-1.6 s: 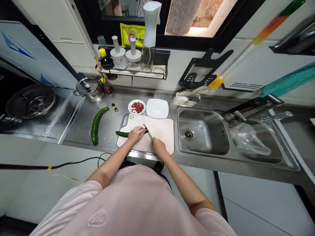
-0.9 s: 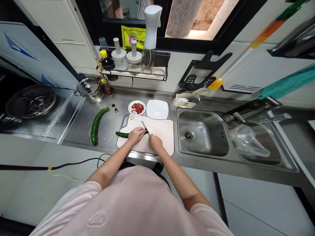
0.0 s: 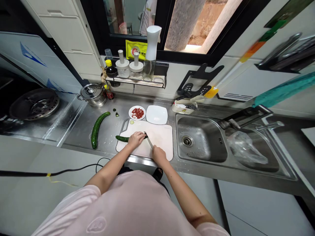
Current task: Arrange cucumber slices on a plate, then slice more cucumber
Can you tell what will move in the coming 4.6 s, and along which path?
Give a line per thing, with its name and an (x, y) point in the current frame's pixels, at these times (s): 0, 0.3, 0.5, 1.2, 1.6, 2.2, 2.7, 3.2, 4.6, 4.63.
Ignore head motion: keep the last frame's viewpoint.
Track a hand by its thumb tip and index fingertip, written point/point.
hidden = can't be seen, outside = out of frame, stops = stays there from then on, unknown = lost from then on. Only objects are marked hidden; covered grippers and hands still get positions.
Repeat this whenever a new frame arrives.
kitchen knife with black handle: (151, 144) (151, 145) (151, 145) (153, 147) (155, 144) (159, 143) (159, 144) stops
thin cucumber slice: hidden hidden hidden hidden hidden (147, 134) (146, 133) (133, 124) stops
left hand: (144, 137)/(146, 136) (144, 137)/(146, 136) (144, 137)/(146, 135) (145, 137)/(146, 135) (144, 136)/(146, 134) (144, 134)/(145, 130) (144, 133)/(144, 133) (132, 125)/(132, 123) (133, 126)/(134, 125) (134, 127)/(134, 125)
right hand: (155, 151)/(154, 150) (155, 152)/(154, 151) (156, 153)/(155, 152) (157, 155)/(156, 155) (158, 150)/(158, 150) (161, 148)/(161, 140) (162, 149)/(162, 141) (164, 149)/(165, 142) stops

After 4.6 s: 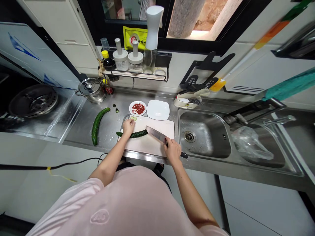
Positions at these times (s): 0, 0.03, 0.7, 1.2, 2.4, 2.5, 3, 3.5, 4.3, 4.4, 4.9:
kitchen knife with black handle: (162, 138) (162, 138) (160, 134) (159, 135) (152, 136) (152, 136) (151, 136) (151, 137) (154, 143) (153, 142) (151, 139)
left hand: (134, 122)/(134, 121) (134, 123)/(135, 121) (139, 138)/(141, 131) (138, 139)/(140, 132) (144, 137)/(146, 133) stops
right hand: (166, 145)/(166, 138) (166, 144)/(166, 138) (163, 140)/(162, 137) (161, 141)/(161, 139) (155, 141)/(156, 142) (155, 142)/(155, 142) (154, 142)/(154, 142) (154, 143)/(154, 143) (157, 148)/(157, 149) (157, 148)/(156, 149) (155, 145)/(154, 146)

